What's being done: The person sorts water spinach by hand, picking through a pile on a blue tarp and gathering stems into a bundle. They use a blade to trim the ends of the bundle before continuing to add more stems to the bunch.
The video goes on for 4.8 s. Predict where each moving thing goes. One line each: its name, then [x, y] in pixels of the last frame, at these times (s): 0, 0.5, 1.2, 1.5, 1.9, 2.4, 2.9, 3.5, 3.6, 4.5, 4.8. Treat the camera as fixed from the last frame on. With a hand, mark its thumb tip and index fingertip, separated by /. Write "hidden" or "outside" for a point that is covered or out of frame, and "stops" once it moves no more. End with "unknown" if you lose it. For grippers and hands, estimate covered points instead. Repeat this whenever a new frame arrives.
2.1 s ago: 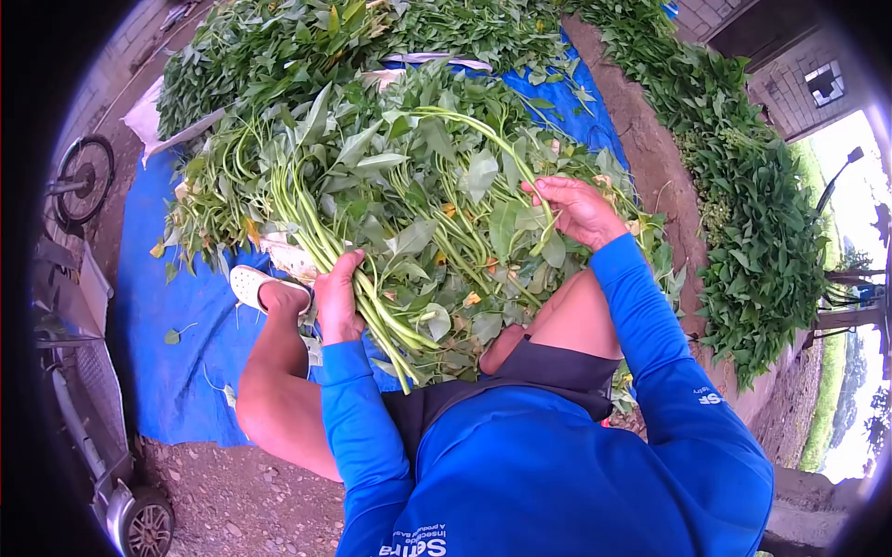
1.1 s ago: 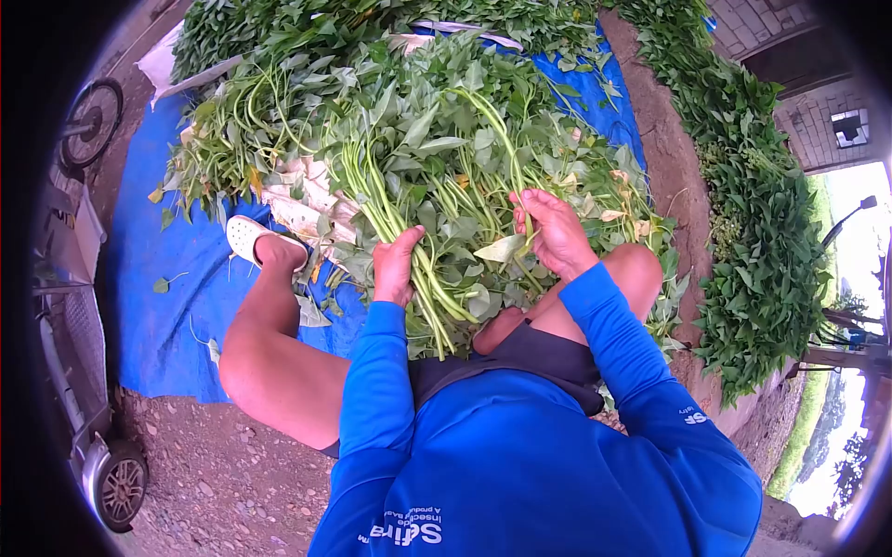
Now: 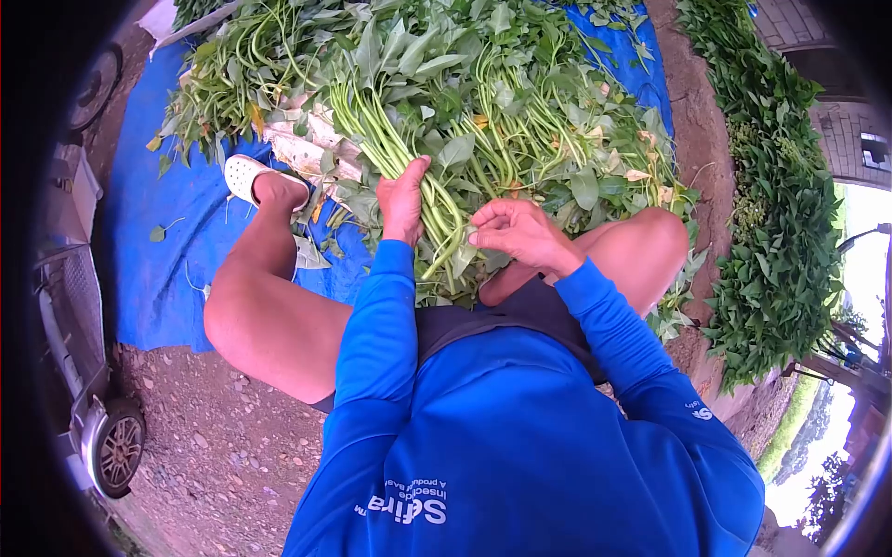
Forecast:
bundle of water spinach: [389, 145] [353, 145] [349, 134] [338, 129] [336, 125] [360, 130] [383, 129] [405, 124] [407, 125] [287, 147] [318, 134]
left hand: [426, 159]/[420, 155] [394, 152]/[394, 153] [396, 145]/[390, 142] [387, 143]/[384, 142] [380, 142]/[379, 138] [403, 173]/[398, 156] [412, 181]/[415, 154] [443, 187]/[438, 162] [443, 188]/[438, 165] [337, 155]/[333, 151] [363, 148]/[363, 147]
right hand: [472, 233]/[475, 222] [486, 301]/[480, 291] [471, 221]/[473, 203] [474, 253]/[476, 243] [504, 286]/[507, 277] [459, 80]/[454, 74] [446, 114]/[439, 108] [437, 99]/[442, 104] [438, 98]/[448, 106] [509, 144]/[514, 146] [520, 126]/[527, 127]

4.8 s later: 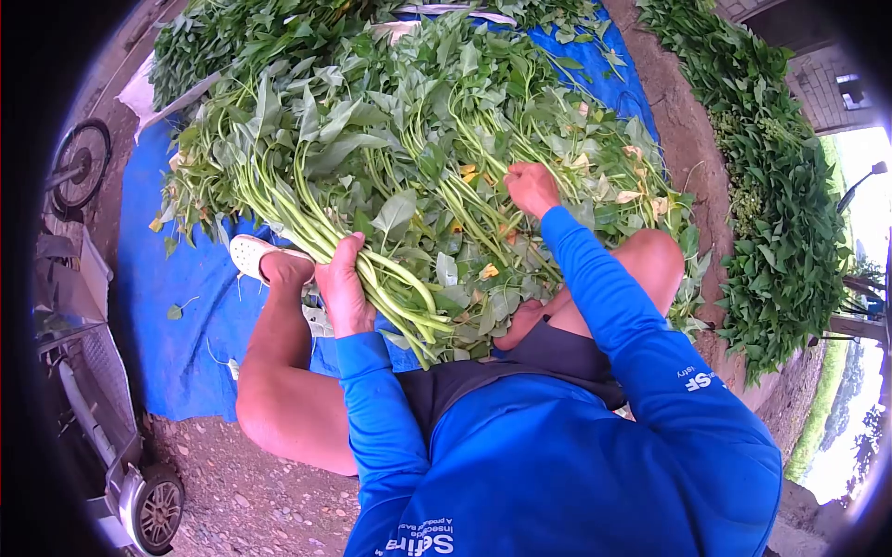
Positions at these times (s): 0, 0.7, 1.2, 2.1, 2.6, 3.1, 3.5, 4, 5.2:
bundle of water spinach: [309, 227] [343, 215] [372, 210] [381, 226] [358, 218] [246, 250] [285, 247] [302, 232] [384, 223]
water spinach stem: [482, 150] [544, 138] [502, 91] hidden hidden hidden hidden hidden hidden
water spinach stem: hidden hidden hidden hidden hidden hidden [441, 175] [522, 85] [407, 158]
left hand: [354, 235]/[355, 232] [390, 237]/[386, 229] [415, 231]/[413, 229] [417, 235]/[414, 230] [394, 225]/[391, 220] [284, 234]/[287, 235] [325, 245]/[316, 233] [338, 237]/[333, 227] [423, 228]/[422, 224]
right hand: [504, 175]/[511, 172] [584, 179]/[570, 174] [564, 177]/[563, 162] [464, 308]/[466, 304] [477, 315]/[481, 318] [469, 316]/[474, 313] [463, 206]/[469, 203] [579, 154]/[583, 119] [446, 216]/[446, 203]

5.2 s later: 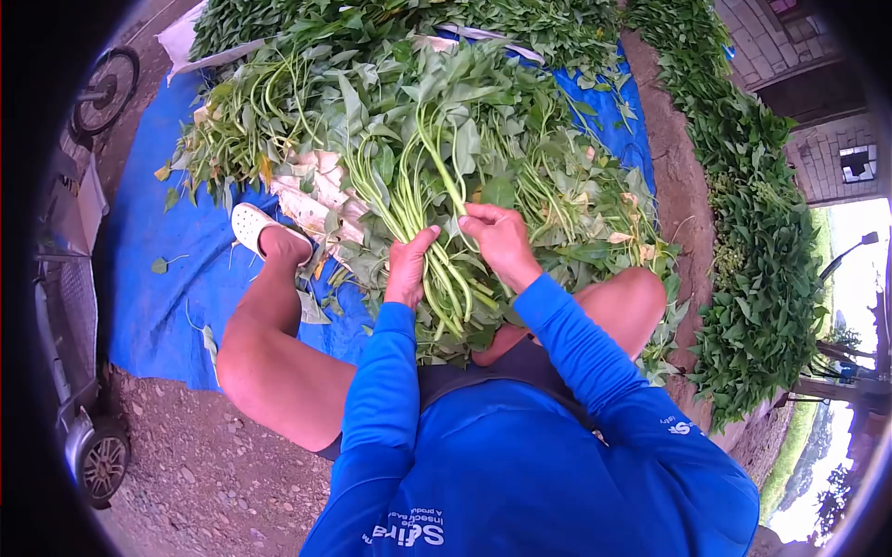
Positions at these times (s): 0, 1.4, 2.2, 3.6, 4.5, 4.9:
bundle of water spinach: [400, 216] [379, 213] [362, 205] [349, 215] [380, 221] [380, 220]
left hand: [436, 228]/[434, 225] [398, 266]/[383, 252] [402, 238]/[386, 235] [401, 253]/[375, 242] [420, 232]/[405, 224] [421, 235]/[409, 227]
right hand: [461, 220]/[461, 209] [441, 147]/[443, 162] [518, 182]/[519, 178] [419, 265]/[423, 263] [439, 279]/[436, 271] [450, 282]/[456, 277]

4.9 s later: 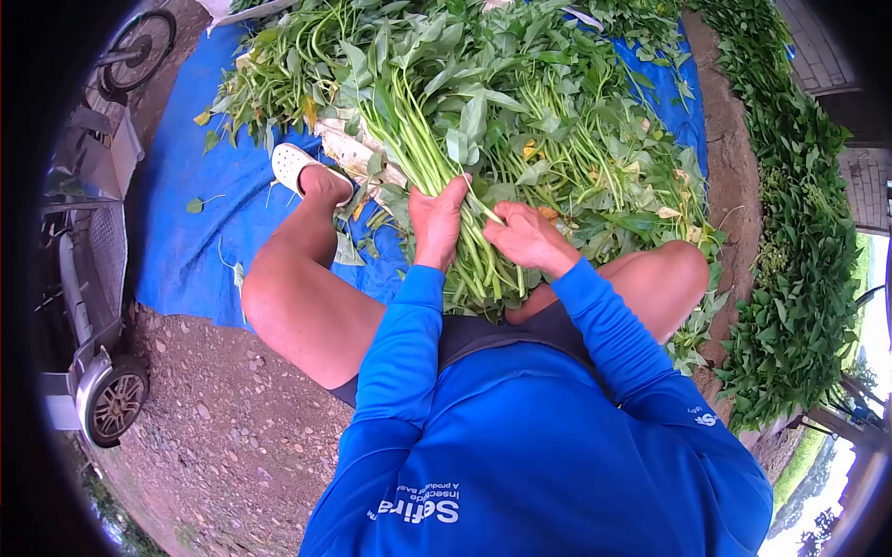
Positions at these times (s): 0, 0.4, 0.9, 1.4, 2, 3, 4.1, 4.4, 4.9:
bundle of water spinach: [424, 159] [389, 152] [341, 155] [402, 158] [415, 165] [413, 172] [392, 139] [379, 133] [392, 120]
water spinach stem: hidden hidden [496, 156] [520, 121] [451, 158] hidden hidden hidden hidden
left hand: [465, 177]/[453, 168] [436, 168]/[419, 156] [385, 166]/[369, 159] [439, 184]/[428, 175] [455, 188]/[444, 183] [453, 191]/[444, 189] [423, 158]/[425, 159] [415, 156]/[418, 154] [440, 132]/[430, 125]
right hand: [491, 229]/[498, 226] [503, 267]/[509, 261] [499, 202]/[507, 205] [543, 160]/[537, 157] [486, 195]/[487, 187] [471, 216]/[471, 219] [531, 283]/[532, 281] [524, 248]/[519, 240] [466, 240]/[492, 205]

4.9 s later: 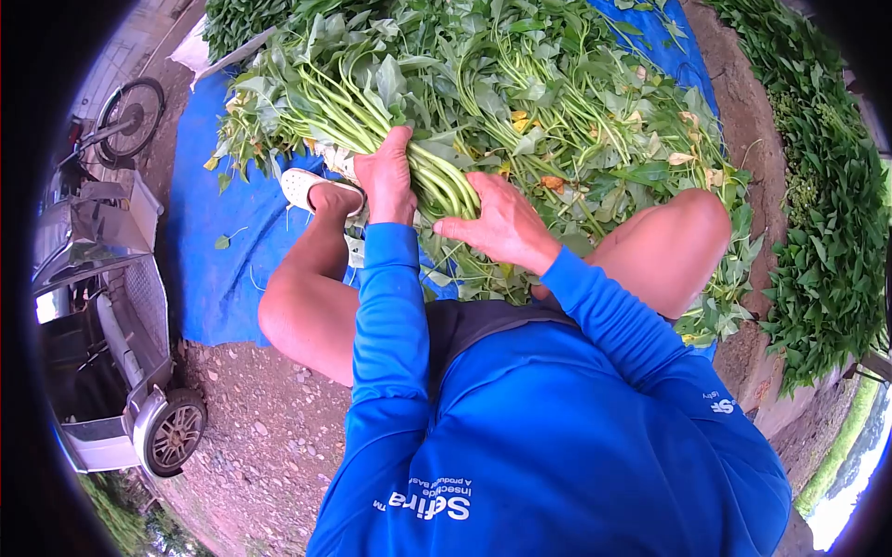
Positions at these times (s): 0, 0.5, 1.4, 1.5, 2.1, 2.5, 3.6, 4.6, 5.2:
bundle of water spinach: [360, 128] [338, 148] [310, 150] [314, 145] [335, 138] [363, 133] [415, 166] [344, 139] [363, 136]
water spinach stem: hidden hidden [487, 106] [501, 90] [600, 26] [576, 20] hidden hidden hidden
water spinach stem: hidden hidden hidden hidden hidden hidden hidden [489, 106] [540, 94]
left hand: [406, 127]/[398, 123] [378, 133]/[373, 133] [340, 144]/[335, 141] [347, 139]/[343, 136] [376, 152]/[371, 147] [410, 153]/[402, 145] [459, 184]/[456, 187] [382, 145]/[375, 143] [409, 152]/[401, 146]
right hand: [450, 223]/[474, 185] [463, 204]/[472, 205] [529, 133]/[535, 130] [539, 117]/[545, 114] [645, 61]/[636, 68] [637, 68]/[624, 58] [467, 212]/[466, 205] [519, 136]/[516, 138] [563, 129]/[566, 134]

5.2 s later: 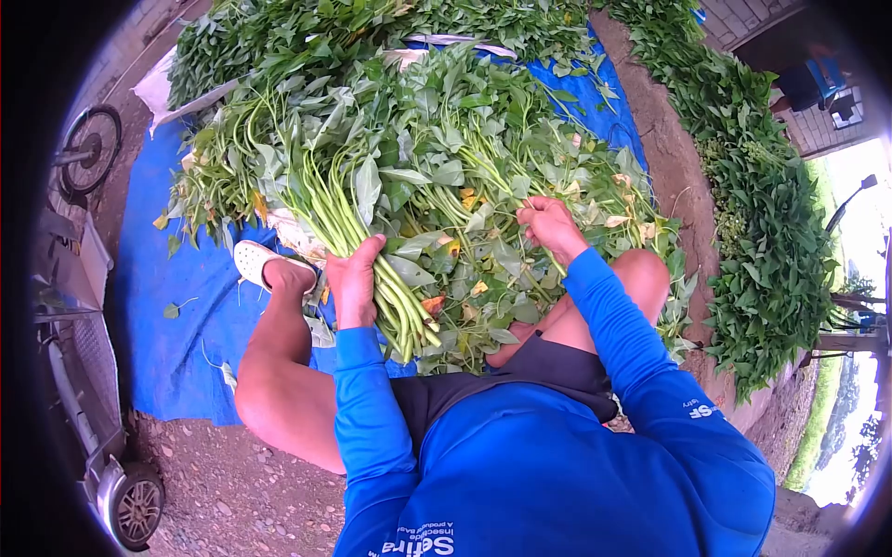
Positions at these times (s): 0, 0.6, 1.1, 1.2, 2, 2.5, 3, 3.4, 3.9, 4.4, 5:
bundle of water spinach: [334, 220] [371, 216] [385, 245] [384, 248] [373, 215] [275, 251] [281, 236] [296, 229] [309, 236] [347, 227] [379, 240]
water spinach stem: [495, 177] [451, 146] hidden hidden hidden hidden hidden hidden hidden hidden hidden
water spinach stem: hidden hidden hidden hidden hidden hidden [436, 189] [461, 183] [473, 177] [474, 134] hidden
left hand: [381, 239]/[370, 231] [418, 237]/[397, 233] [422, 257]/[416, 258] [423, 262]/[419, 261] [408, 258]/[384, 245] [318, 269]/[303, 257] [326, 253]/[310, 243] [341, 249]/[324, 235] [354, 255]/[342, 242] [394, 254]/[374, 240] [417, 260]/[397, 264]
right hand: [516, 210]/[518, 214] [476, 194]/[483, 189] [428, 277]/[424, 277] [432, 275]/[427, 278] [394, 175]/[398, 176] [456, 194]/[455, 195] [447, 219]/[453, 215] [476, 196]/[471, 200] [493, 209]/[482, 201] [516, 206]/[518, 186] [442, 294]/[435, 282]

